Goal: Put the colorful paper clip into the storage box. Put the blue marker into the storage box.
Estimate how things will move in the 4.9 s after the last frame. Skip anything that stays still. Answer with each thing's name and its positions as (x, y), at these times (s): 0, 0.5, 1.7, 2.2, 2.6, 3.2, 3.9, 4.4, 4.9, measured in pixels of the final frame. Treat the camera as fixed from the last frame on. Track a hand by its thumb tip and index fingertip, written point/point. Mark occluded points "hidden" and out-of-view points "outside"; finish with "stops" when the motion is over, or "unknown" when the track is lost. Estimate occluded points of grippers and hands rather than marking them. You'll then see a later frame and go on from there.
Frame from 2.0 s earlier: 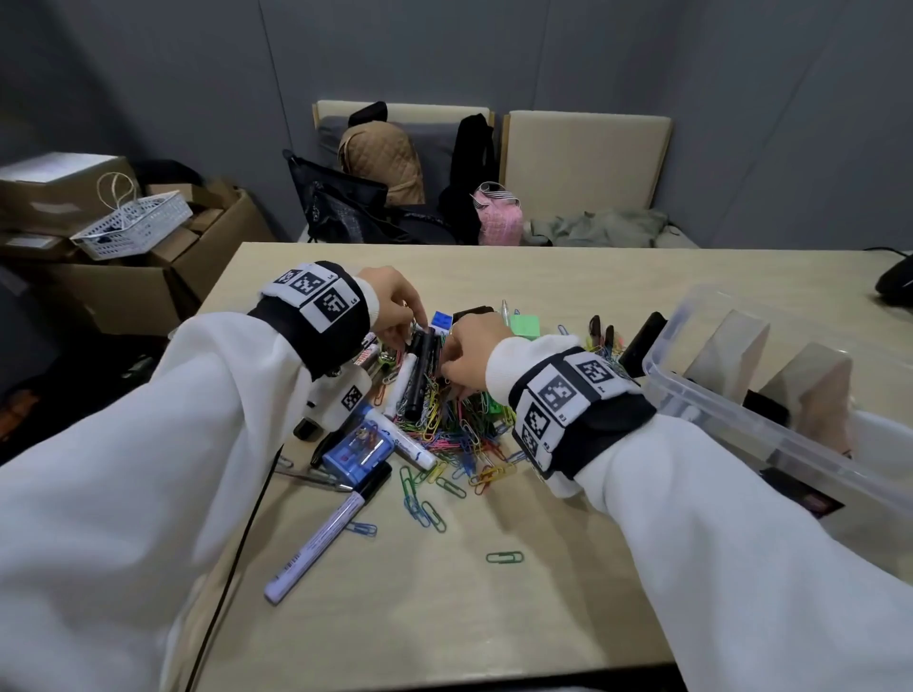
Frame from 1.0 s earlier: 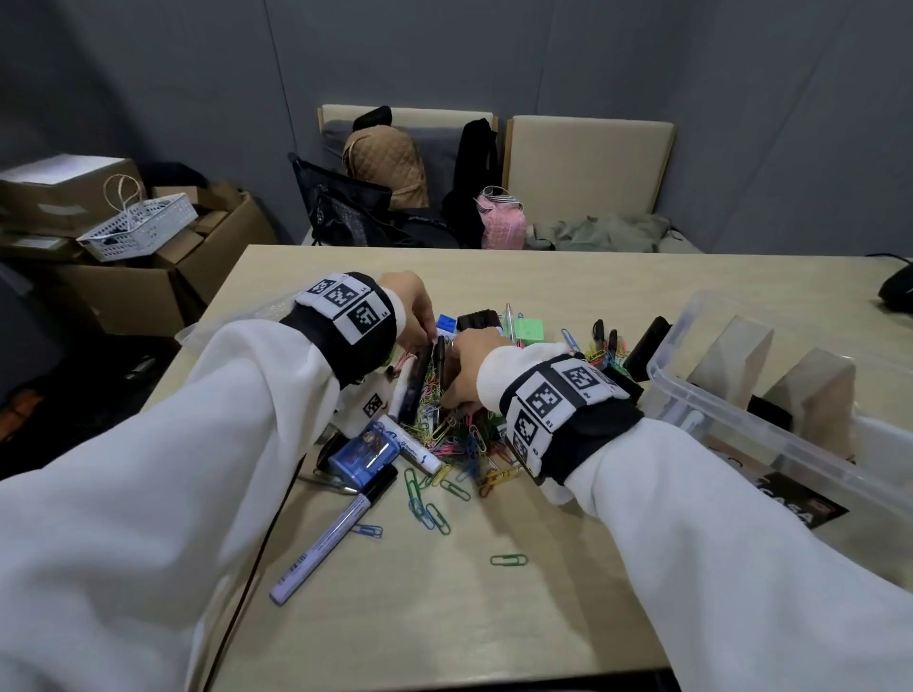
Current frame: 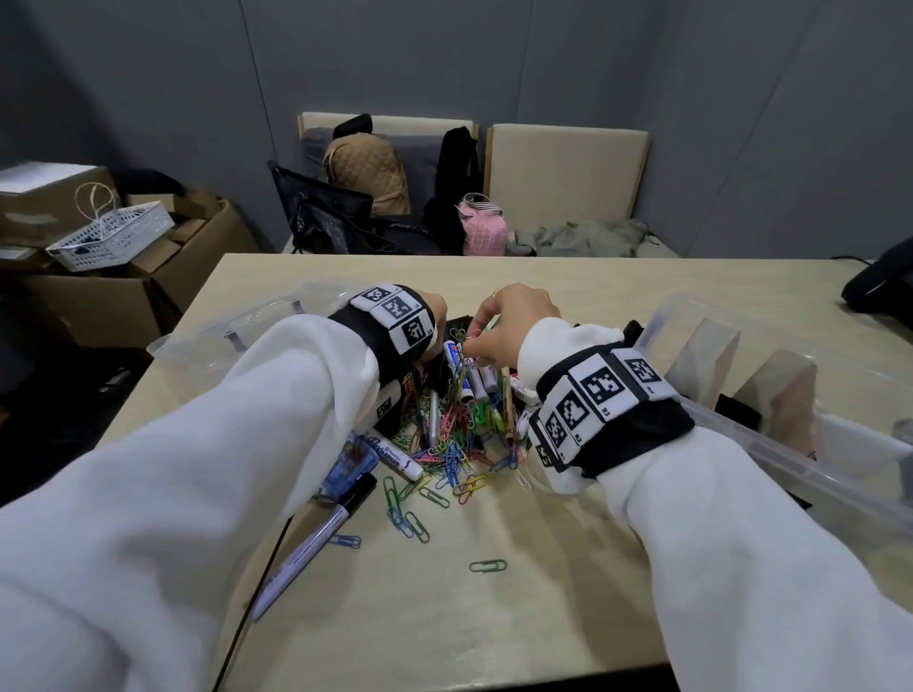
bunch of colorful paper clips: (458, 334) (475, 289) outside outside (878, 456) hidden hidden hidden hidden
left hand: (425, 358)/(426, 355) (432, 315)/(438, 315) (866, 346)/(890, 336) (882, 438)/(900, 439) (843, 444)/(855, 448) (870, 444)/(860, 443) (633, 336)/(638, 334) (450, 324)/(446, 330) (465, 350)/(444, 354)
right hand: (471, 347)/(469, 343) (481, 295)/(486, 290) outside outside (886, 453)/outside (900, 459)/(905, 476) (691, 321)/(701, 353) (514, 306)/(498, 321) (479, 358)/(505, 354)

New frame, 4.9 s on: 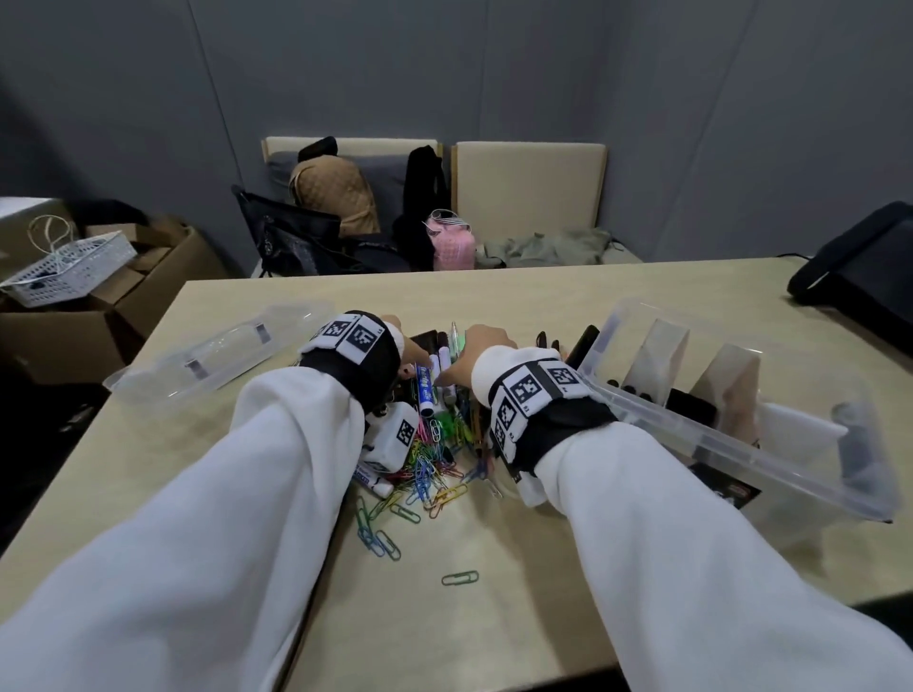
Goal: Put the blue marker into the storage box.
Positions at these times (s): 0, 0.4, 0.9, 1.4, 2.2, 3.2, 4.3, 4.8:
blue-labeled marker: (425, 388) (428, 382) (441, 327) (538, 304) (524, 327) (622, 295) (651, 357) (664, 384)
white marker with black cap: (444, 358) (444, 343) (474, 269) (628, 268) (612, 402) hidden hidden hidden
left hand: (431, 364)/(410, 370) (430, 360)/(417, 367) (470, 287)/(455, 303) (548, 272)/(574, 283) (541, 300)/(554, 305) (606, 219)/(640, 255) (610, 335)/(613, 329) (611, 331)/(606, 327)
right hand: (444, 371)/(469, 365) (451, 351)/(462, 358) (446, 302)/(456, 315) (643, 273)/(652, 242) (623, 349)/(625, 370) (608, 287)/(614, 316) (653, 331)/(658, 387) (670, 350)/(679, 363)

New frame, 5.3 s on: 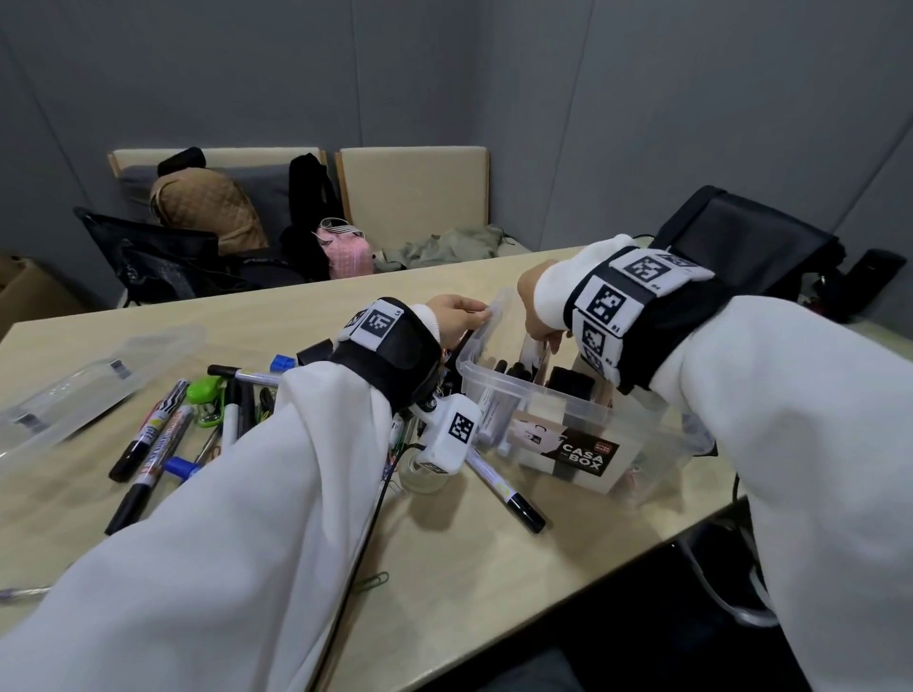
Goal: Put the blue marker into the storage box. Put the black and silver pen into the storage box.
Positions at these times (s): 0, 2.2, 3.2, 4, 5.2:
slim silver pen: hidden hidden (244, 303) (246, 323) (168, 366)
wooden pen with silver tip: hidden (376, 420) (301, 344) (256, 353) (195, 383)
left hand: (489, 316)/(485, 314) (362, 371)/(347, 382) (280, 345)/(278, 350) (253, 350)/(278, 367) (194, 355)/(208, 344)
right hand: (529, 332)/(527, 324) (358, 408)/(369, 388) (303, 324)/(301, 317) (274, 329)/(271, 332) (350, 398)/(358, 385)

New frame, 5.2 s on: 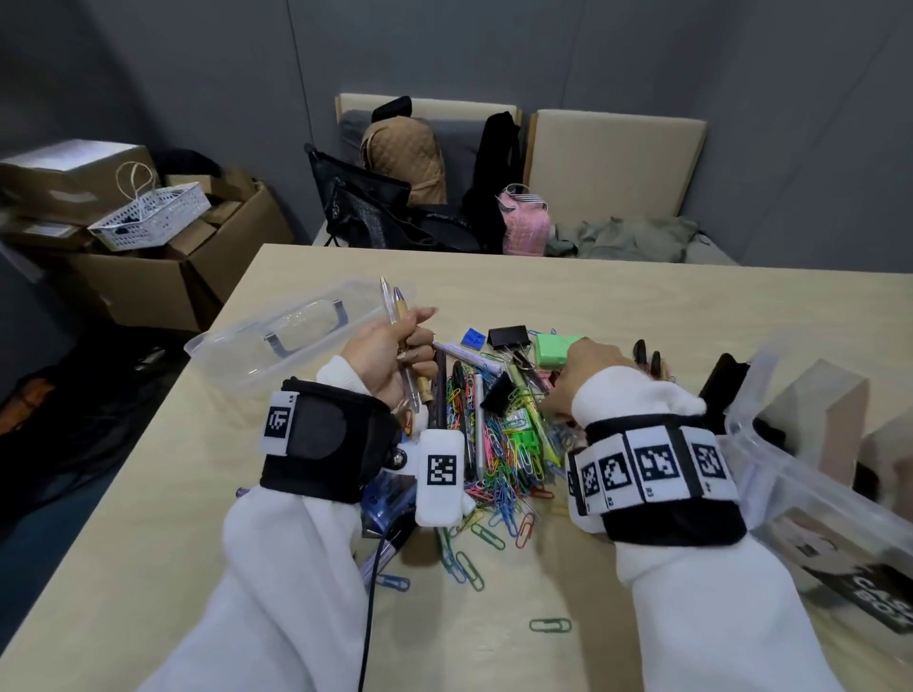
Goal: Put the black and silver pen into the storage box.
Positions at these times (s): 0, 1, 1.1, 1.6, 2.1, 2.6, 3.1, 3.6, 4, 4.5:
slim silver pen: (395, 325) (413, 336) (414, 337) (357, 313) (388, 315) (412, 322) (447, 337) (460, 326) (594, 266) (773, 266)
wooden pen with silver tip: (414, 348) (431, 352) (432, 351) (387, 343) (399, 332) (424, 332) (449, 332) (476, 332) (614, 279) (765, 304)
black-capped ballpoint pen: hidden (462, 328) (455, 336) (387, 327) (421, 332) (423, 340) (455, 339) (489, 339) (623, 280) (799, 276)
thick black marker: (439, 388) (439, 388) (439, 388) (439, 388) (439, 388) (440, 390) (457, 379) (490, 352) (626, 309) (809, 299)
pair of black and silver-white pens: hidden hidden hidden (469, 416) (468, 408) (489, 381) (534, 329) (705, 241) (861, 260) outside
left hand: (417, 319)/(434, 313) (435, 327)/(452, 320) (436, 323)/(455, 321) (387, 309)/(393, 307) (433, 354)/(438, 349) (436, 377)/(418, 365) (480, 407)/(427, 373) (475, 390)/(439, 368) (639, 322)/(609, 353) (804, 287)/(811, 308)
right hand: (556, 405)/(567, 394) (495, 363)/(498, 369) (478, 362)/(482, 366) (457, 407)/(501, 401) (451, 408)/(483, 400) (485, 386)/(511, 388) (528, 343)/(545, 353) (681, 246)/(694, 271) (825, 258)/(821, 274) outside

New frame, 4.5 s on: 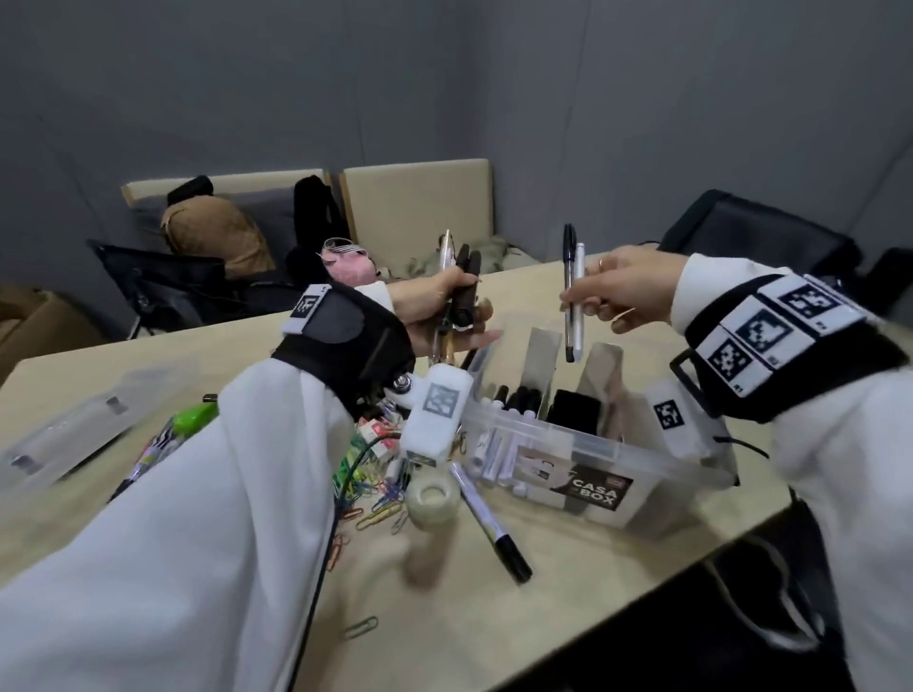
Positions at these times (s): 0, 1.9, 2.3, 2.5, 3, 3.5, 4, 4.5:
wooden pen with silver tip: (449, 300) hidden hidden hidden (506, 395) hidden hidden hidden
thick black marker: (468, 290) (551, 358) (544, 371) (541, 378) (533, 394) (529, 395) (531, 396) hidden
pair of black and silver-white pens: (573, 294) (591, 258) (588, 261) (589, 260) (593, 261) (597, 258) (575, 285) (535, 316)
left hand: (474, 281)/(472, 295) (534, 385)/(542, 408) unknown
right hand: (560, 298)/(564, 310) (580, 254)/(578, 267) (577, 255)/(574, 269) (577, 254)/(577, 268) (580, 251)/(582, 266) (590, 239)/(600, 256) (559, 282)/(569, 286) (525, 326)/(535, 331)

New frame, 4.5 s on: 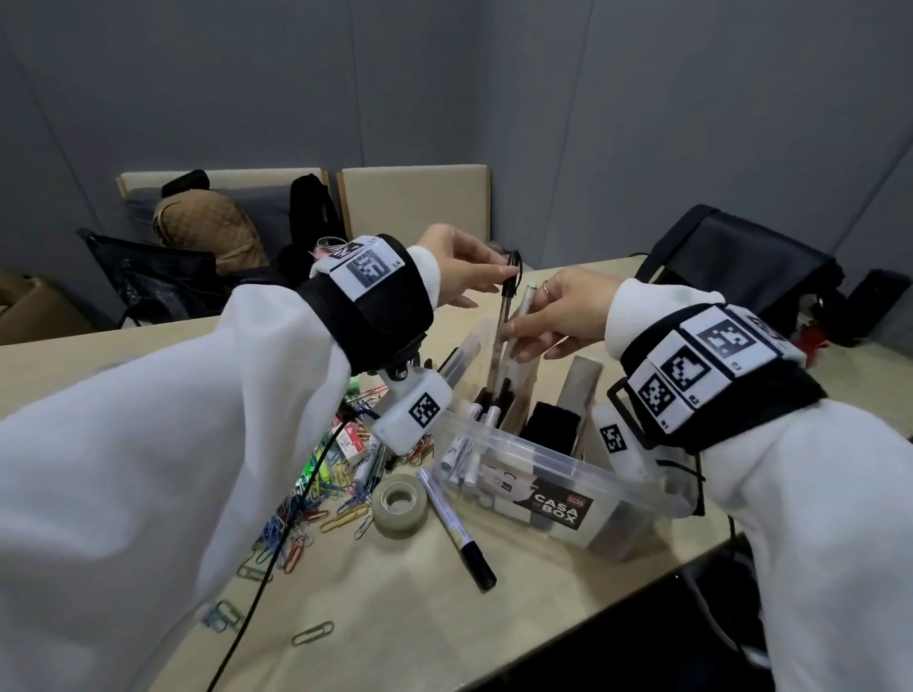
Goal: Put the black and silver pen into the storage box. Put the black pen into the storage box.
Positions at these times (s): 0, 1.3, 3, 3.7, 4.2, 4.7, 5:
pair of black and silver-white pens: (508, 322) (503, 365) hidden hidden hidden hidden hidden
pair of black-capped pens: hidden hidden (414, 384) (421, 380) (424, 378) (419, 330) (417, 324)
left hand: (516, 269)/(506, 271) (464, 378)/(451, 374) (416, 347)/(410, 361) (430, 382)/(422, 361) (425, 362)/(417, 362) (429, 304)/(425, 298) (430, 296)/(425, 288)
right hand: (497, 332)/(507, 337) (511, 329)/(500, 355) (488, 364)/(488, 395) (477, 360)/(498, 410) (476, 360)/(498, 408) (477, 365)/(496, 412) (481, 366)/(486, 402)

